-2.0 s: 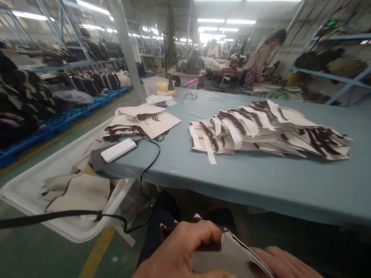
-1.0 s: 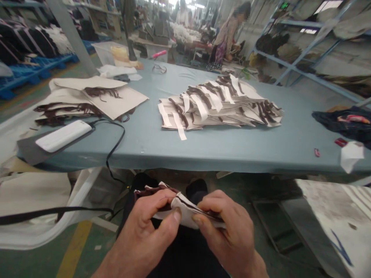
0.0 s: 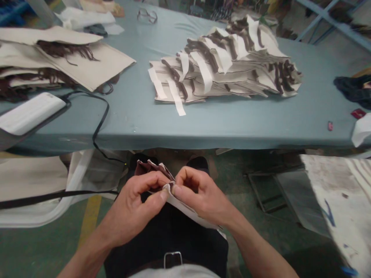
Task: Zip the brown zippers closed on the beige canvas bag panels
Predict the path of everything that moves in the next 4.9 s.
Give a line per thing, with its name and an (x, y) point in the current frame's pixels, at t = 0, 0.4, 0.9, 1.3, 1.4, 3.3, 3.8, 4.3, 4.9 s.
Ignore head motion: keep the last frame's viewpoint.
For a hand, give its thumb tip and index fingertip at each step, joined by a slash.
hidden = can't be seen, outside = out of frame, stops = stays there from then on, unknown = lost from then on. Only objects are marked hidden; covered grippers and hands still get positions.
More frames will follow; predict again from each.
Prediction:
beige canvas bag panel with brown zippers: (177, 197) (174, 196) (159, 180) (159, 175) (158, 175) hidden hidden hidden (174, 186)
white fabric strip: (157, 82) (157, 82) (157, 82) (157, 82) (157, 82) (157, 82) (155, 87) (130, 93) (186, 170)
left hand: (170, 190)/(171, 203) (178, 185)/(172, 199) (163, 174)/(159, 189) (157, 162)/(158, 180) (158, 164)/(161, 186) unknown
right hand: (169, 189)/(180, 193) (176, 188)/(180, 191) (161, 190)/(170, 198) (159, 189)/(169, 199) (165, 189)/(169, 192) (149, 72)/(156, 75) (142, 71)/(147, 74) (140, 82)/(156, 98) (184, 164)/(184, 171)

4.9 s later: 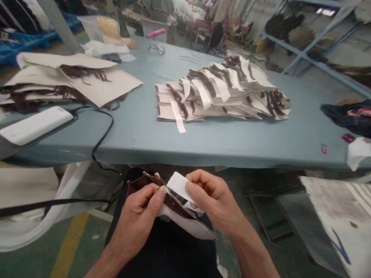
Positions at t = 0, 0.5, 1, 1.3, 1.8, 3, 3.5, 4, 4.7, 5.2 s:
beige canvas bag panel with brown zippers: (171, 207) (169, 217) (164, 211) (166, 208) (170, 209) (161, 209) (157, 209) (156, 211) (160, 213) (160, 209)
white fabric strip: (184, 189) (182, 203) (178, 220) (178, 216) (186, 215) (171, 205) (168, 203) (167, 206) (170, 207) (167, 211)
left hand: (165, 188)/(166, 206) (168, 196)/(168, 218) (165, 197)/(170, 215) (167, 194)/(170, 211) (167, 195)/(168, 216) (163, 193)/(162, 210) (148, 186)/(162, 207) (154, 195)/(157, 206) (162, 208)/(161, 209) (159, 209)/(164, 215)
right hand: (183, 184)/(182, 191) (177, 201)/(180, 210) (181, 223)/(175, 231) (179, 220)/(177, 225) (183, 204)/(189, 220) (167, 198)/(175, 208) (163, 195)/(167, 201) (163, 197)/(165, 202) (166, 198)/(167, 204) (164, 201)/(168, 206)

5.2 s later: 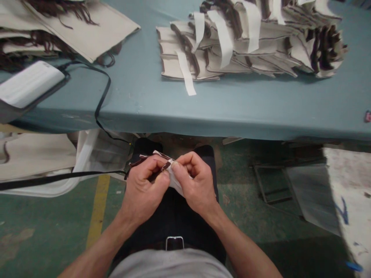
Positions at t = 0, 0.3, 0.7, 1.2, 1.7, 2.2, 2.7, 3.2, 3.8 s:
beige canvas bag panel with brown zippers: (167, 171) (161, 173) (162, 164) (184, 178) (170, 171) (167, 171) (153, 200) (153, 201) (161, 231)
white fabric strip: (175, 174) (180, 186) (179, 168) (188, 169) (179, 164) (175, 161) (167, 203) (163, 208) (156, 243)
left hand: (166, 171)/(172, 177) (168, 175)/(176, 180) (171, 163)/(178, 169) (174, 152)/(176, 156) (166, 137)/(167, 145) (157, 136)/(162, 145) (145, 168)/(154, 177) (145, 172)/(148, 177) (140, 188)/(154, 197)
right hand: (172, 164)/(176, 169) (176, 164)/(176, 173) (181, 151)/(179, 162) (187, 153)/(187, 159) (176, 177)/(185, 182) unknown

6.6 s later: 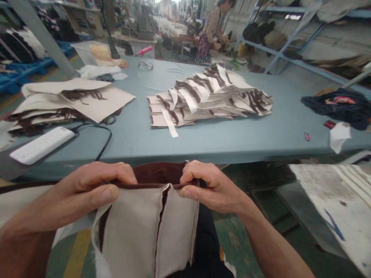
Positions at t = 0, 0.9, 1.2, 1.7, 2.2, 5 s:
beige canvas bag panel with brown zippers: (145, 224) (165, 230) (161, 234) (151, 241) (152, 232) (146, 167)
white fabric strip: (99, 236) hidden hidden hidden hidden (116, 173)
white fabric strip: (170, 124) (170, 124) (170, 124) (170, 124) (170, 124) (162, 118)
left hand: (124, 185)/(126, 181) (173, 192)/(166, 200) (172, 192)/(160, 207) (152, 198)/(152, 206) (156, 188)/(157, 197) (148, 161)/(150, 167)
right hand: (176, 192)/(186, 195) (178, 195)/(187, 198) (160, 211)/(176, 200) (152, 206)/(161, 202) (161, 189)/(164, 195) (161, 117)/(160, 119)

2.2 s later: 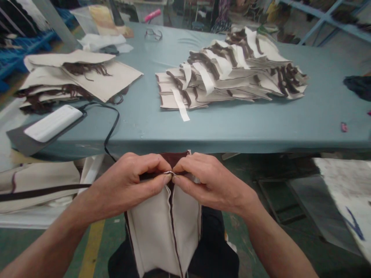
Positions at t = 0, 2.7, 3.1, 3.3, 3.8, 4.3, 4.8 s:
beige canvas bag panel with brown zippers: (164, 220) (155, 151) (158, 169) (159, 176) (171, 201) (172, 203) (168, 200)
white fabric strip: hidden (124, 155) (123, 161) (127, 162) (129, 184) (132, 183) (128, 178)
white fabric strip: (181, 105) (174, 100) (178, 120) (184, 140) (186, 158) (190, 162) (184, 170)
left hand: (167, 175)/(168, 184) (156, 145)/(159, 151) (159, 148)/(161, 154) (166, 152)/(169, 161) (187, 167)/(191, 170) (190, 168)/(188, 177) (180, 167)/(176, 173)
right hand: (172, 176)/(175, 182) (170, 97)/(169, 100) (173, 110)/(180, 120) (180, 129)/(185, 138) (201, 166)/(198, 175) (195, 180)/(192, 184) (197, 185)/(195, 177)

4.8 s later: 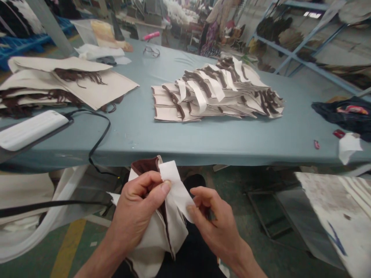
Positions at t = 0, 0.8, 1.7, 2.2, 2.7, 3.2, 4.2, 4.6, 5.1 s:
beige canvas bag panel with brown zippers: (158, 224) (155, 220) (158, 225) (153, 227) (142, 225) (177, 216) (167, 234) (168, 231) (170, 232)
white fabric strip: (115, 198) hidden hidden hidden hidden hidden hidden (139, 247) (141, 248)
white fabric strip: (177, 188) (171, 177) (173, 185) (176, 188) (173, 196) (190, 211) (167, 206) (167, 207) (170, 211)
left hand: (173, 185)/(168, 191) (170, 189)/(173, 198) (164, 180)/(167, 200) (154, 209)/(151, 199) (134, 198)/(130, 208) (169, 180)/(164, 189) (156, 198)/(152, 220) (156, 200)/(158, 218) (157, 201)/(165, 209)
right hand: (190, 204)/(188, 195) (175, 186)/(172, 183) (180, 185)/(173, 188) (175, 188)/(174, 191) (174, 194)/(171, 198) (182, 194)/(183, 207) (164, 198)/(167, 199) (163, 198)/(166, 198) (161, 201)/(168, 203)

